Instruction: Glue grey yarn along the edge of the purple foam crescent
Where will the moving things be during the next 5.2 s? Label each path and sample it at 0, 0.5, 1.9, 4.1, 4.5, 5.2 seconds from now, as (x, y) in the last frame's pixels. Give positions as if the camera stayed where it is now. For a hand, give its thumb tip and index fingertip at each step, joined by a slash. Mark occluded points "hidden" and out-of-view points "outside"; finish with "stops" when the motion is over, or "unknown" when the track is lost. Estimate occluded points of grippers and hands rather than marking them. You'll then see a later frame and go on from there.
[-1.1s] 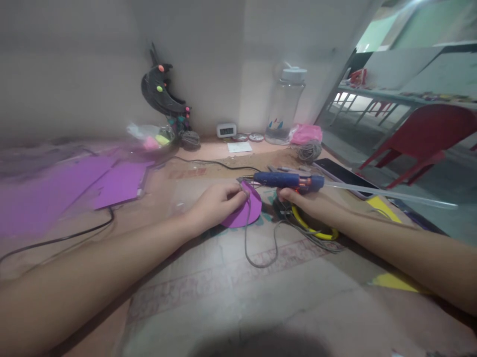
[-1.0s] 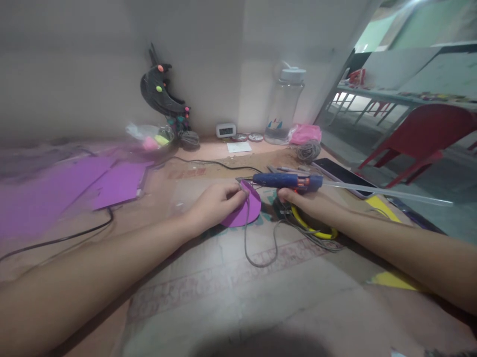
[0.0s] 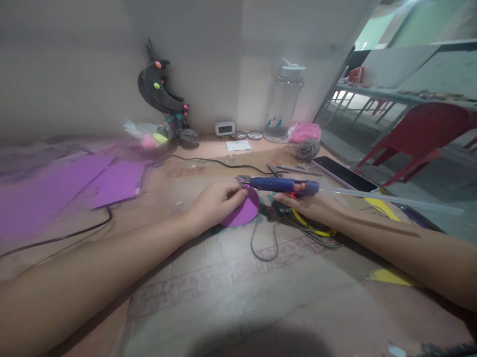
blue hot glue gun: (283, 185) (284, 186) (284, 184) (253, 137) stops
purple foam crescent: (247, 210) (247, 211) (247, 211) (249, 214) (248, 212) (244, 197)
grey yarn strand: (261, 260) (261, 260) (262, 259) (264, 259) (264, 259) (268, 234)
left hand: (247, 192)/(238, 207) (246, 192)/(237, 207) (248, 192)/(238, 206) (250, 195)/(238, 209) (249, 192)/(239, 207) (240, 177)/(234, 194)
right hand: (269, 194)/(277, 196) (270, 193)/(276, 196) (274, 190)/(278, 192) (253, 147)/(255, 140) unknown

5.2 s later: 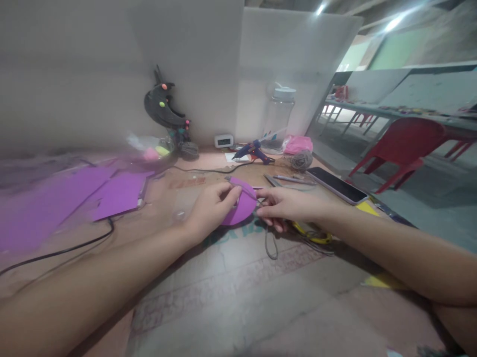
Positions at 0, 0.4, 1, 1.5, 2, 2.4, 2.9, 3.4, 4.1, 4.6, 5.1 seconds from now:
purple foam crescent: (244, 207) (250, 220) (250, 224) (251, 227) (252, 232) (253, 233) (254, 233) (254, 233) (254, 234) (254, 236) (256, 238)
grey yarn strand: (268, 243) (279, 189) (279, 217) (272, 213) (273, 214) (273, 215) (273, 210) (275, 217) (275, 217) (276, 219) (250, 198)
left hand: (241, 188)/(234, 204) (249, 200)/(237, 216) (250, 204)/(239, 218) (251, 208)/(237, 221) (253, 213)/(241, 224) (252, 215)/(243, 225) (253, 214)/(242, 226) (253, 215)/(242, 226) (253, 216)/(243, 228) (254, 217)/(244, 228) (250, 197)/(246, 207)
right hand: (256, 218)/(245, 206) (267, 176)/(271, 182) (252, 202)/(246, 195) (254, 192)/(257, 193) (255, 192)/(256, 193) (255, 192)/(256, 193) (266, 194)/(253, 183) (252, 200)/(247, 195) (252, 199)/(255, 199) (252, 198)/(250, 202) (251, 201)/(254, 205)

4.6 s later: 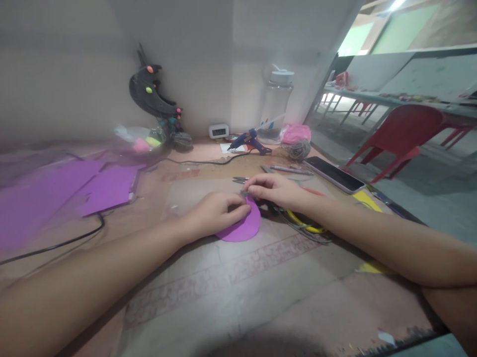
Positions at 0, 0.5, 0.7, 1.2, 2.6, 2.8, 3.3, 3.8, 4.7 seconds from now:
purple foam crescent: (249, 227) (252, 229) (252, 230) (252, 227) (252, 222) (250, 214) (249, 211) (249, 210) (255, 208)
grey yarn strand: (271, 209) (245, 189) (246, 192) (246, 190) (248, 186) (241, 182) stops
left hand: (249, 208)/(240, 219) (245, 188)/(241, 198) (247, 191)/(244, 196) (245, 189)/(241, 196) (243, 186)/(238, 193) (238, 180)/(234, 187) (238, 177)/(238, 194) (240, 184)/(236, 192) (236, 185)/(233, 190)
right hand: (247, 189)/(245, 193) (245, 191)/(249, 196) (244, 192)/(249, 198) (247, 188)/(248, 191) (254, 172)/(255, 184) (248, 183)/(255, 194) (247, 188)/(255, 198) (247, 188)/(255, 197) (250, 182)/(255, 190)

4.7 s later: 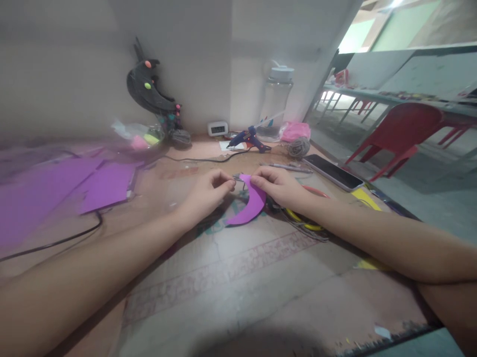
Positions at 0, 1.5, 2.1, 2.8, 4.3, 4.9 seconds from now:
purple foam crescent: (254, 205) (259, 187) (256, 191) (255, 193) (256, 210) (256, 212)
grey yarn strand: (238, 180) (248, 169) (245, 172) (244, 173) (239, 180) (239, 181)
right hand: (250, 179)/(254, 188) (260, 160)/(262, 172) (255, 164)/(254, 176) (253, 167)/(255, 177) (249, 186)/(242, 177) (250, 186)/(240, 182)

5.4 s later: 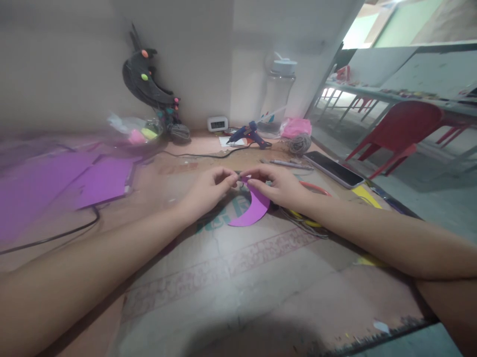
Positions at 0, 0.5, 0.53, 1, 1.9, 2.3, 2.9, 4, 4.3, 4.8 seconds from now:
right hand: (250, 182)/(241, 176) (250, 181)/(241, 177) (250, 181)/(241, 177) (250, 182)/(243, 178) (245, 184)/(250, 189) (246, 181)/(250, 187) (247, 181)/(252, 188) (246, 183)/(255, 190) stops

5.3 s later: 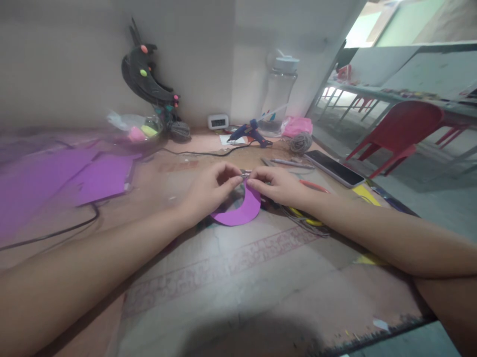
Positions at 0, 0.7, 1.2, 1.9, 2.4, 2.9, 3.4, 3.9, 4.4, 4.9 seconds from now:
right hand: (246, 183)/(253, 190) (247, 183)/(252, 190) (246, 183)/(256, 192) (250, 181)/(242, 169) (248, 180)/(249, 178) (249, 174)/(251, 182) (247, 175)/(255, 187) (246, 179)/(253, 189) (252, 170)/(250, 171) (246, 184)/(253, 191)

